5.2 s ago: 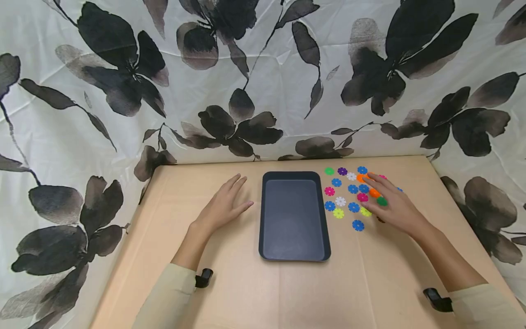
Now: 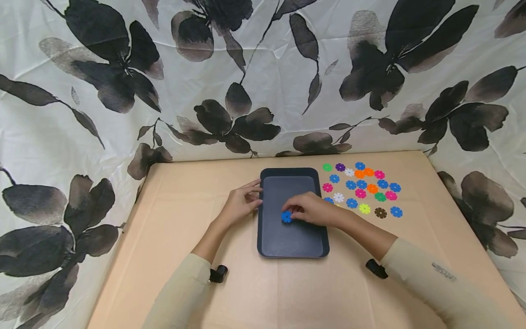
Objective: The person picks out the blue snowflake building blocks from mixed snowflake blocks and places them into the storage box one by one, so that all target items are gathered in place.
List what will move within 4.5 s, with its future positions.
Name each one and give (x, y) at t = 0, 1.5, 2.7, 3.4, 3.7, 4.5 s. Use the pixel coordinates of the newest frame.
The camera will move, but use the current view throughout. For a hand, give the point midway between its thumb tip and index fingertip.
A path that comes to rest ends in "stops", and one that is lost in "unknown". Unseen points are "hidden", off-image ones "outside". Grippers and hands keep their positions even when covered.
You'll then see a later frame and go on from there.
blue snowflake block: (287, 218) (270, 240) stops
right hand: (284, 217) (267, 242) (278, 234) (302, 221) (314, 214) (329, 199)

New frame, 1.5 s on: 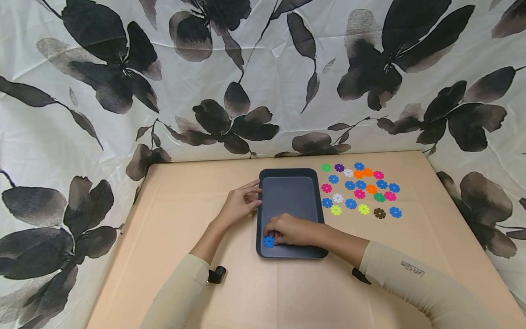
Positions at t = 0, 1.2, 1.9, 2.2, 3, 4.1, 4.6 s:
right hand: (266, 243) (278, 235) (301, 222) (313, 215) (328, 200) stops

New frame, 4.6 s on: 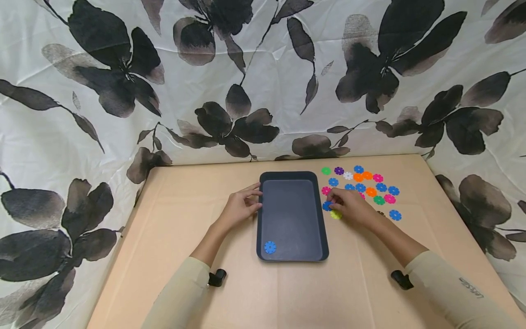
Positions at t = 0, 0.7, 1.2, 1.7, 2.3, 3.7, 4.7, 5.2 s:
blue snowflake block: (327, 206) (330, 193) (315, 192) (294, 205) (284, 217) (268, 225) stops
right hand: (329, 206) (334, 193) (317, 192) (294, 204) (282, 215) (268, 223) (268, 225) (275, 222)

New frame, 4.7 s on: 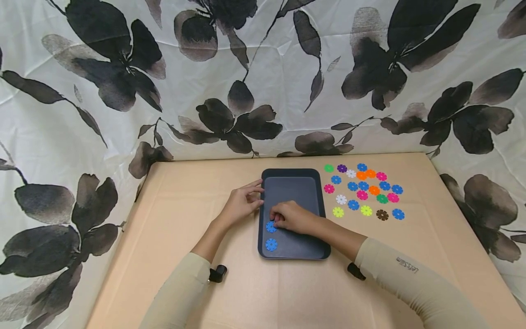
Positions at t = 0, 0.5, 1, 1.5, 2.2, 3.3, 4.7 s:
blue snowflake block: (353, 205) (353, 205) (353, 205) (353, 205) (353, 205) (355, 204) (327, 187)
right hand: (271, 225) (277, 222) (298, 211) (327, 203) (351, 201) (354, 206) (328, 189)

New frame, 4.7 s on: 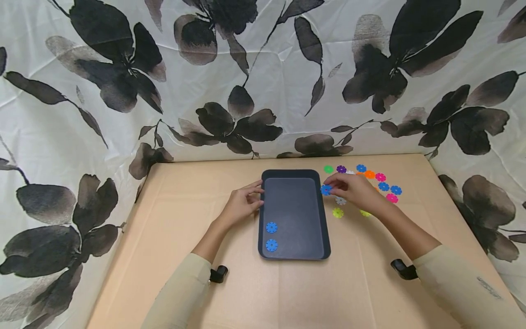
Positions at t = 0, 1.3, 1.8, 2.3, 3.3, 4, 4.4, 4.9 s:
blue snowflake block: (326, 189) (279, 207) (273, 211) stops
right hand: (327, 191) (277, 207) (272, 211) (270, 210) (274, 210) (310, 203) (344, 200) (386, 205)

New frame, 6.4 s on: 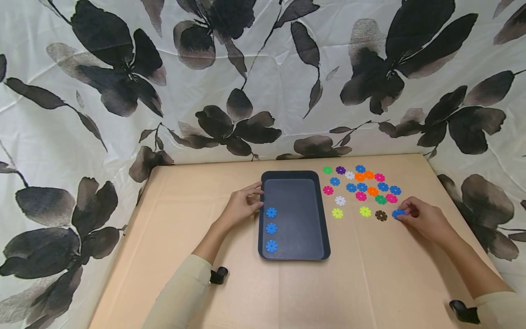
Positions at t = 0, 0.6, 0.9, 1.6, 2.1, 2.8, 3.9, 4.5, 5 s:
blue snowflake block: (399, 214) (390, 207) (381, 201) (347, 186) (316, 185) (286, 186) (272, 196) stops
right hand: (400, 215) (394, 206) (386, 200) (350, 185) (318, 184) (285, 183) (271, 194) stops

